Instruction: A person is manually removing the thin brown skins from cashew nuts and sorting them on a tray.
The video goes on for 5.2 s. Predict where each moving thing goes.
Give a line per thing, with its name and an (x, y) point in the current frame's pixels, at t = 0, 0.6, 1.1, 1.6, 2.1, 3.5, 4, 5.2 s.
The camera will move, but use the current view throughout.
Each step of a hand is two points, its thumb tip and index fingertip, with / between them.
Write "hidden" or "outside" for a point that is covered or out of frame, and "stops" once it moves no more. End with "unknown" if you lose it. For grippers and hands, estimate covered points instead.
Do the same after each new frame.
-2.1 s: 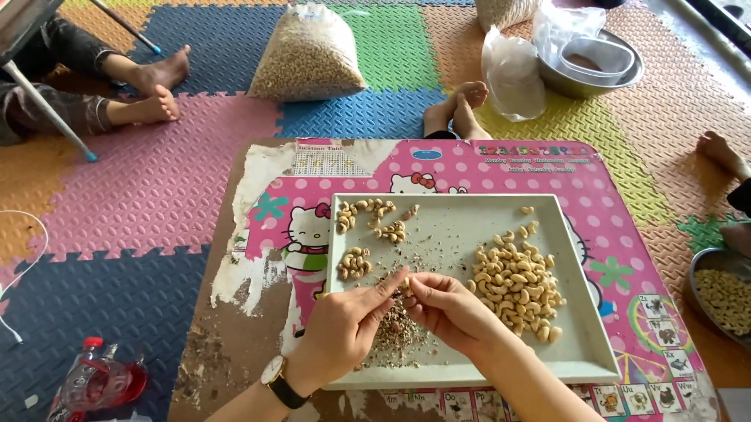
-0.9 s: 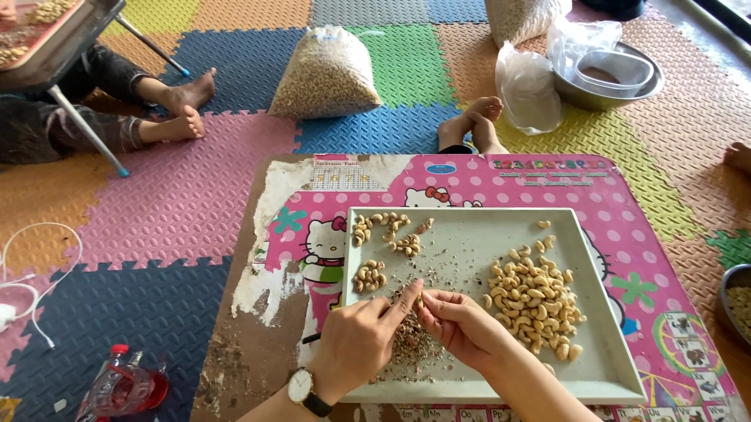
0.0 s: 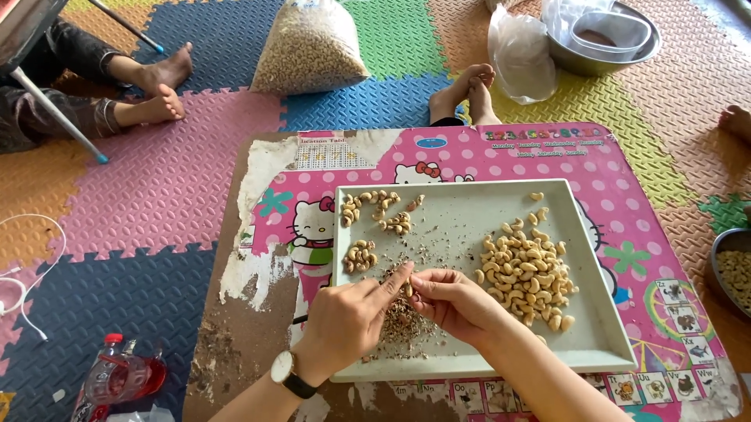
left hand: (382, 296)/(407, 259) (390, 299)/(405, 265) (389, 300)/(405, 260) (378, 299)/(401, 262) (382, 302)/(403, 261) (383, 297)/(405, 261) (376, 288)/(398, 253) (385, 310)/(389, 300)
right hand: (420, 281)/(411, 283) (425, 283)/(414, 275) (420, 293)/(409, 273) (417, 291)/(409, 277) (417, 293)/(408, 277) (415, 299)/(412, 280) (413, 296)/(409, 274) (528, 264)/(515, 258)

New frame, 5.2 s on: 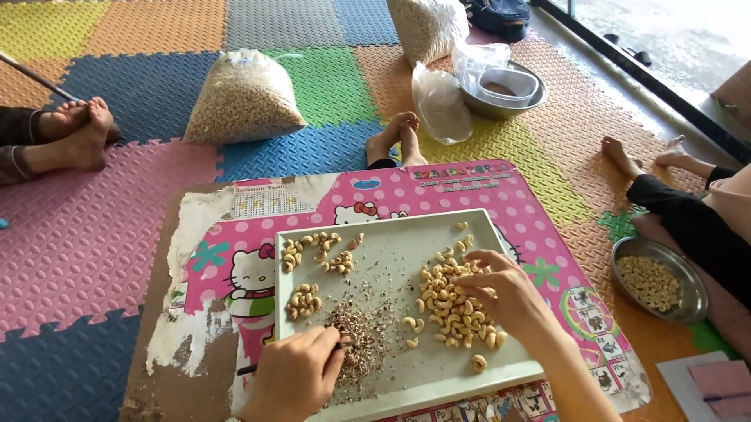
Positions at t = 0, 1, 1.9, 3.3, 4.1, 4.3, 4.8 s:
small black-handled peeling knife: (293, 356) (316, 364) (306, 353) (315, 346) (317, 348) (317, 346) (318, 333)
left hand: (334, 348)/(337, 338) (349, 364)/(350, 349) (335, 337)/(343, 293) (334, 338)/(356, 299) (339, 338)/(357, 297) (338, 337)/(358, 296) (329, 329)/(355, 295)
right hand: (464, 289)/(453, 285) (311, 237)/(306, 236) (377, 313)/(360, 302) (369, 311)/(366, 308) (371, 308)/(362, 303) stops

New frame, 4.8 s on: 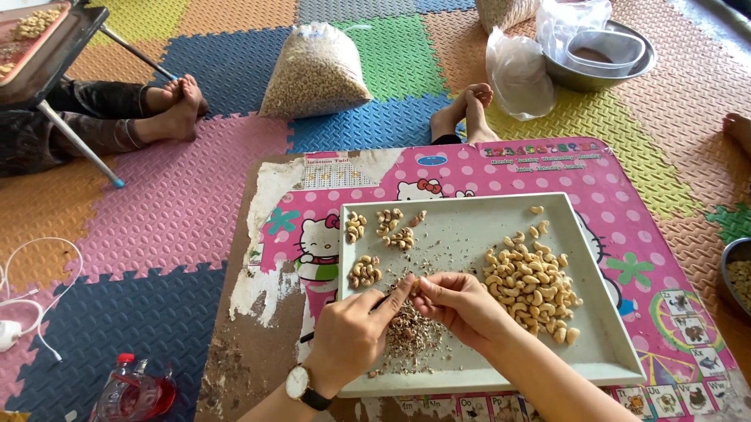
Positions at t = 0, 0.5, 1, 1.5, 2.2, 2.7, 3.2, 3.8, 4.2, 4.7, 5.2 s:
small black-handled peeling knife: (371, 308) (366, 315) (366, 313) (366, 315) (361, 331) (360, 319) (367, 321) stops
left hand: (382, 305)/(409, 274) (386, 315)/(411, 275) (388, 308)/(414, 276) (390, 308)/(403, 278) (390, 335)/(389, 337) (387, 303)/(395, 261) (392, 314)/(409, 273) (390, 315)/(411, 272) (384, 304)/(408, 272) (393, 313)/(409, 271) (393, 311)/(410, 272)
right hand: (427, 286)/(416, 286) (428, 290)/(420, 290) (429, 290)/(424, 293) (429, 289)/(419, 278) (429, 290)/(422, 278) (426, 295)/(412, 281) (423, 298)/(412, 286) (420, 300)/(408, 289) (420, 298)/(409, 291) (419, 303)/(409, 290) (418, 304)/(409, 288)

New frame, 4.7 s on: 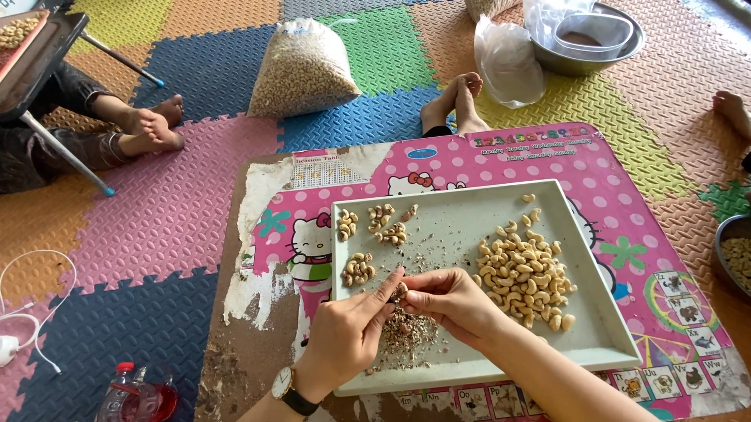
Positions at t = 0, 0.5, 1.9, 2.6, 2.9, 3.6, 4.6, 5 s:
left hand: (386, 308)/(399, 265) (384, 307)/(400, 266) (374, 307)/(402, 272) (372, 312)/(404, 270) (379, 305)/(405, 273) (369, 305)/(402, 270) (371, 308)/(404, 274) (376, 311)/(406, 279)

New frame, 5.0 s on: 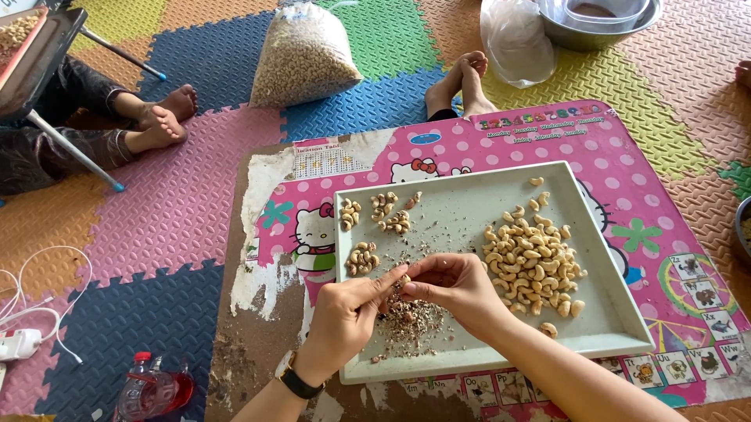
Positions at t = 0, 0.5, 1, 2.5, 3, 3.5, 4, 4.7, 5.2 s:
left hand: (378, 301)/(406, 268) (383, 299)/(406, 264) (376, 296)/(397, 259) (383, 296)/(406, 266) (384, 301)/(405, 262) (386, 296)/(404, 270) (387, 296)/(400, 263) (381, 303)/(410, 269) (393, 306)/(410, 260)
right hand: (410, 292)/(406, 276) (413, 288)/(407, 274) (412, 290)/(408, 275) (411, 291)/(409, 274) (413, 287)/(413, 270) (417, 287)/(414, 267) (419, 279)/(406, 261) (422, 280)/(408, 264) (419, 287)/(409, 274)

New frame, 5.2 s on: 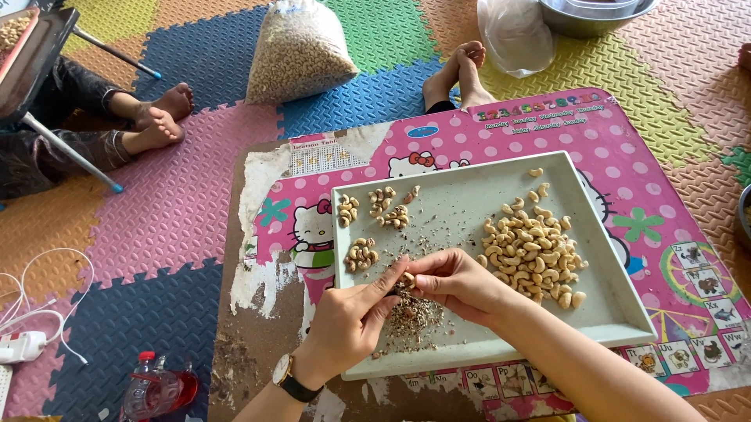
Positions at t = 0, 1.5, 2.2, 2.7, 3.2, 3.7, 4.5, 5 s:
small black-handled peeling knife: (368, 309) (363, 308) (362, 307) (358, 305) (356, 302) (354, 298) (363, 304) (361, 302)
cashew nut: (410, 280) (407, 265) (401, 271) (405, 273) (406, 270) (405, 269) (410, 271) (410, 275)
left hand: (391, 302)/(406, 255) (389, 292)/(404, 258) (389, 290)/(398, 250) (382, 296)/(397, 253) (374, 292)/(399, 254) (377, 281)/(395, 251) (387, 294)/(399, 254) (377, 294)/(402, 260)
right hand: (418, 282)/(408, 269) (417, 276)/(409, 253) (418, 273)/(411, 261) (412, 288)/(407, 250) (414, 287)/(410, 268) (413, 281)/(409, 267) (419, 287)/(412, 261) (419, 289)/(415, 266)

